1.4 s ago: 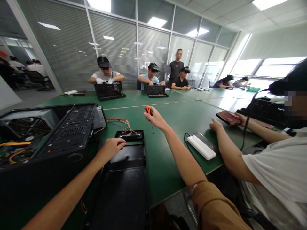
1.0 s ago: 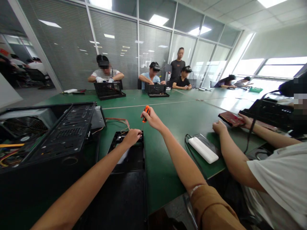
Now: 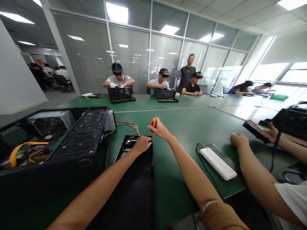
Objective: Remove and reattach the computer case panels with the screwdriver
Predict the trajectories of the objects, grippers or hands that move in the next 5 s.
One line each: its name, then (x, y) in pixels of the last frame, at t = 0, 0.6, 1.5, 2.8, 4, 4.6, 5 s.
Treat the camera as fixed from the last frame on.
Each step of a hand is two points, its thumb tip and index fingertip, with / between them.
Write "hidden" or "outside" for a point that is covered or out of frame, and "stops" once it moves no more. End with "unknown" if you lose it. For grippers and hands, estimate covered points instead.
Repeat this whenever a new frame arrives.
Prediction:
orange-handled screwdriver: (153, 124) (153, 125) (153, 124) (156, 171) (146, 166) (129, 150) (117, 149)
black computer case with orange cable: (58, 150) (58, 150) (58, 150) hidden (94, 124) (104, 116) (103, 116)
smooth black front panel with wires: (132, 185) (132, 185) (132, 185) (124, 194) (115, 168) (117, 143) (109, 141)
right hand: (149, 127)/(152, 123) (149, 128)/(151, 124) (149, 129)/(151, 126) (156, 173)/(148, 172) (141, 170)/(146, 163) (129, 151)/(132, 148) (119, 148)/(121, 147)

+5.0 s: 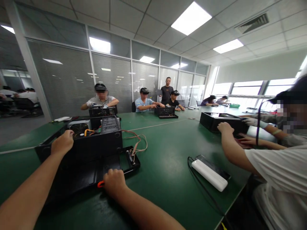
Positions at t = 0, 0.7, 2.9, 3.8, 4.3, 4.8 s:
orange-handled screwdriver: (102, 184) (98, 165) (94, 147) (122, 200) (126, 197) (116, 198)
black computer case with orange cable: (84, 144) (71, 124) stops
smooth black front panel with wires: (91, 176) (89, 160) (90, 137) (86, 143) stops
left hand: (74, 136)/(74, 134) (53, 178)/(57, 176) (73, 171)/(76, 171) (74, 196)/(80, 190) (80, 197)/(83, 190) (86, 200)/(90, 193)
right hand: (105, 181)/(107, 180) (101, 163)/(102, 162) (93, 148)/(95, 146) (120, 206)/(122, 199) (114, 208)/(119, 195) (112, 205)/(108, 198)

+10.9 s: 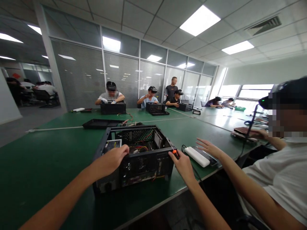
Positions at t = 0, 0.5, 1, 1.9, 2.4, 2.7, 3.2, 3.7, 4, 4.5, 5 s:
orange-handled screwdriver: (175, 153) (136, 172) (135, 137) (130, 160) (119, 184) (122, 182) (149, 145) (132, 135) (132, 134) (130, 135) (126, 137)
black computer case with mesh vents: (134, 157) (112, 164) (77, 176) (53, 161) (55, 159) stops
perforated black front panel: (157, 121) (157, 121) (131, 133) (133, 152) (132, 169) (125, 183) (131, 187) (132, 185) stops
right hand: (172, 154)/(172, 151) (130, 172)/(123, 177) (135, 140)/(134, 138) (133, 165)/(134, 161) (123, 187)/(124, 185) (120, 192)/(120, 182) (150, 148)/(147, 146) (133, 136)/(132, 135) (132, 136)/(131, 134) (131, 137)/(129, 135) (124, 139)/(124, 138)

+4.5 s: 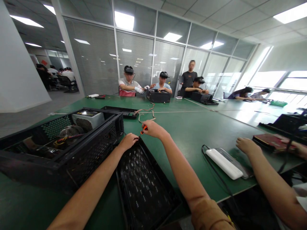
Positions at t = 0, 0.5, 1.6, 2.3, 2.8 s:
right hand: (145, 131)/(143, 129) (137, 133)/(137, 131) (142, 127)/(142, 125) (137, 128)/(137, 126) (138, 128)/(140, 125)

